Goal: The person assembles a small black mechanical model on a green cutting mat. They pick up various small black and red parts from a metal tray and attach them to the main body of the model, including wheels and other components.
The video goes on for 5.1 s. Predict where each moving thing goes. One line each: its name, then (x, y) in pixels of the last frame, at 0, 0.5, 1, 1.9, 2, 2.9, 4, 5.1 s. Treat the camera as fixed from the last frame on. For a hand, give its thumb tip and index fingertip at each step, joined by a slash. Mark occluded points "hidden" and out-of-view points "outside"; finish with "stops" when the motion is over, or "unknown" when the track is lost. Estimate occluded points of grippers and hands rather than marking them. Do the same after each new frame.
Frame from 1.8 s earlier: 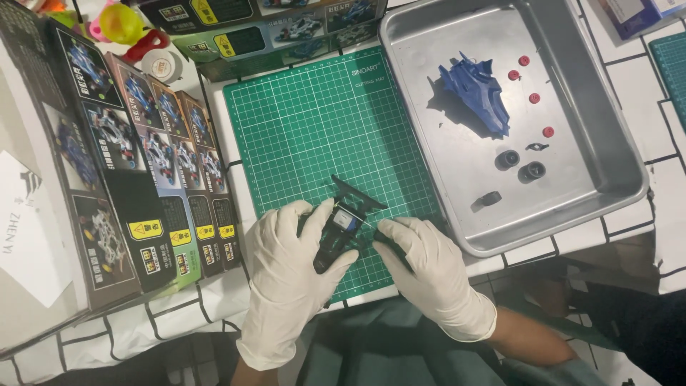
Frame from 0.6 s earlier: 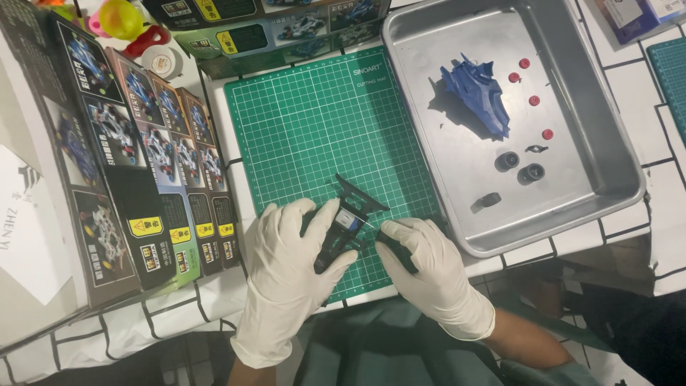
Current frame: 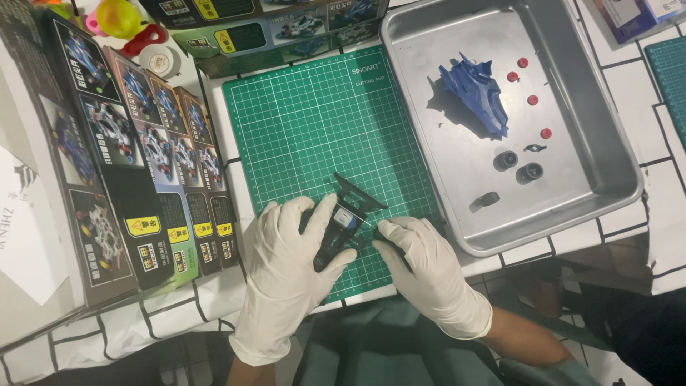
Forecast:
black model car chassis: (336, 235) (336, 235) (337, 234) (342, 238) (341, 239) (332, 236) (337, 262) (331, 259)
black toy wheel: (381, 235) (381, 235) (379, 236) (369, 239) (369, 240) (362, 252) hidden hidden
black toy wheel: (489, 198) (489, 198) (489, 198) (489, 198) (489, 198) (489, 198) (368, 237) (367, 229)
left hand: (355, 252)/(330, 198) (354, 252)/(332, 199) (355, 256)/(332, 201) (352, 263)/(339, 207) (353, 265)/(341, 209) (368, 265)/(327, 204) (341, 277)/(348, 242) (349, 276)/(347, 237)
right hand: (379, 240)/(383, 227) (379, 240)/(384, 225) (375, 239)/(380, 226) (366, 239)/(379, 235) (366, 240)/(378, 236) (506, 204)/(494, 189) (369, 247)/(366, 232) (375, 236)/(368, 223)

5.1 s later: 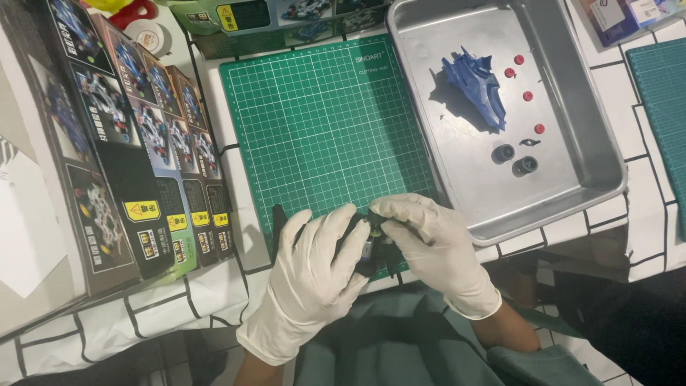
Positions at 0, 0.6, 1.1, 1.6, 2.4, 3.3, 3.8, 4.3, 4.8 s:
black model car chassis: (343, 247) (343, 245) (343, 238) (341, 245) (342, 246) (343, 246) (347, 219) (350, 210) (349, 208)
black toy wheel: (376, 217) (371, 215) (364, 213) (360, 215) (360, 217) (361, 214) (359, 187) (363, 176) (365, 173)
left hand: (359, 264)/(361, 224) (357, 269)/(359, 219) (355, 271)/(355, 212) (340, 271)/(340, 220) (340, 269)/(340, 222) (343, 273)/(340, 220) (358, 251)/(344, 192) (366, 243)/(332, 190) (351, 236)/(320, 195)
right hand: (386, 223)/(381, 210) (381, 221)/(376, 206) (365, 280)/(354, 192) (361, 271)/(353, 195) (361, 271)/(357, 198) (357, 277)/(363, 188) (432, 221)/(466, 162) (539, 150)/(542, 124) (551, 145)/(530, 139)

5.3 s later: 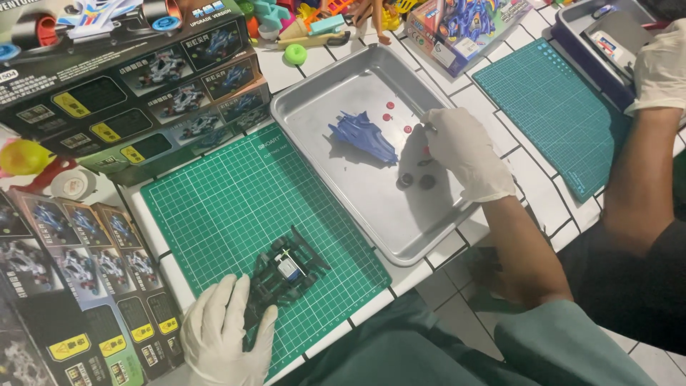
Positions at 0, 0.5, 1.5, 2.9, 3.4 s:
black model car chassis: (271, 280) (272, 281) (274, 281) (258, 284) (258, 284)
black toy wheel: (405, 180) (405, 180) (405, 180) (321, 306) (285, 301)
left hand: (276, 305)/(245, 280) (274, 306)/(244, 281) (274, 314)/(245, 288) (298, 315)/(293, 295) (257, 310)/(263, 286)
right hand: (438, 127)/(424, 129) (437, 129)/(431, 138) (434, 141)/(417, 144) (306, 316)/(291, 291) (309, 304)/(287, 275)

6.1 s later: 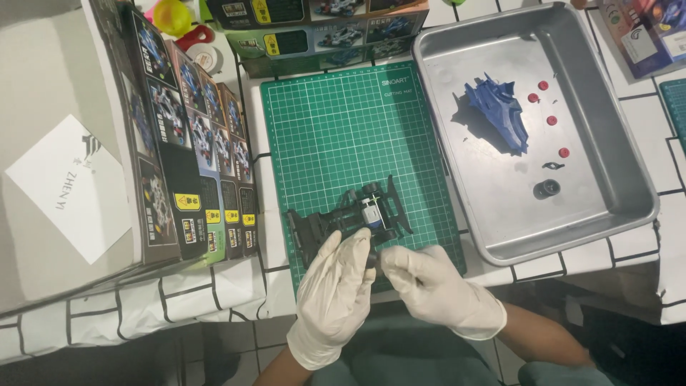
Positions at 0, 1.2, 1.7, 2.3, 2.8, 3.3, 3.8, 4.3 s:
black model car chassis: (346, 219) (348, 214) (355, 235) (349, 249) (354, 250) (391, 223) (411, 223) (381, 212)
black toy wheel: (372, 258) (416, 226) (422, 224) (390, 238) (411, 222) (415, 217) (418, 214) (421, 211)
left hand: (374, 270)/(362, 241) (347, 230)/(288, 199) (351, 244)/(315, 230) (343, 247)/(342, 249) (376, 238)/(342, 222) (400, 224)/(362, 202) (405, 237)/(388, 229) (390, 215)/(360, 209)
right hand: (392, 264)/(386, 262) (409, 240)/(418, 220) (410, 242)/(424, 217) (398, 243)/(379, 246) (422, 216)/(406, 228) (420, 196)/(416, 185) (431, 215)/(433, 205) (429, 220)/(434, 212)

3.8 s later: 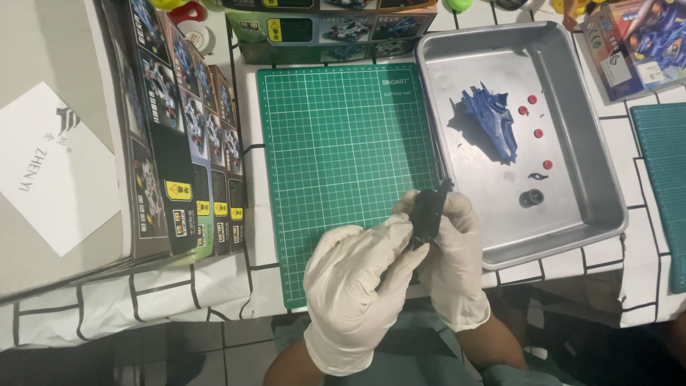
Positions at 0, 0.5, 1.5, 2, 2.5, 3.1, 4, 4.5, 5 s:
black model car chassis: (418, 225) (387, 212) (358, 221) (362, 236) (361, 252) (353, 251) (355, 251) (354, 249) (362, 239)
black toy wheel: (531, 198) (531, 198) (526, 195) (524, 193) (386, 230) (384, 226) (384, 227) (384, 225) (383, 211)
left hand: (420, 239)/(404, 229) (404, 215)/(372, 208) (378, 250)/(353, 200) (385, 265)/(372, 214) (366, 276)/(373, 238) (367, 285)/(369, 235) (370, 282)/(369, 235) (376, 279)/(368, 233) (383, 275)/(359, 209)
right hand: (436, 217)/(437, 208) (432, 223)/(436, 215) (535, 198)/(535, 184) (513, 205)/(525, 181) (393, 235)/(383, 224) (393, 234)/(390, 230) (389, 237)/(385, 219) (392, 234)/(390, 223) (370, 280)/(375, 192)

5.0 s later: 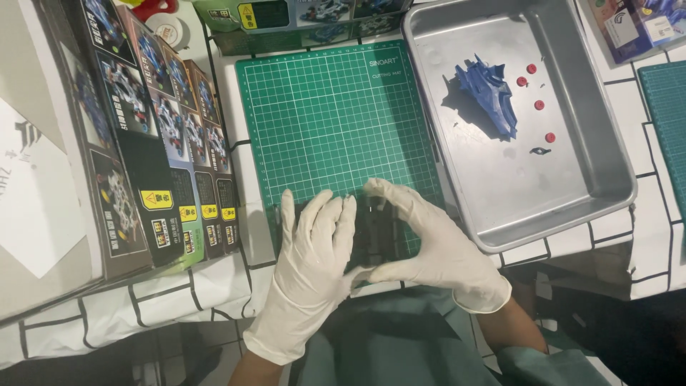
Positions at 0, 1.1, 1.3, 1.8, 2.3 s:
black model car chassis: (356, 232) (348, 253) (352, 248) (332, 200) (385, 174)
black toy wheel: hidden hidden hidden (335, 243) (424, 186)
black toy wheel: hidden hidden hidden (371, 182) (349, 162)
black toy wheel: (375, 202) hidden hidden (330, 156) (385, 134)
left hand: (380, 266)/(350, 202) (356, 295)/(315, 230) (348, 278)/(323, 231) (363, 241)/(299, 198) (397, 246)/(384, 208)
right hand: (366, 274)/(366, 183) (365, 284)/(360, 213) (370, 281)/(368, 191) (423, 251)/(458, 196) (548, 162)/(559, 132)

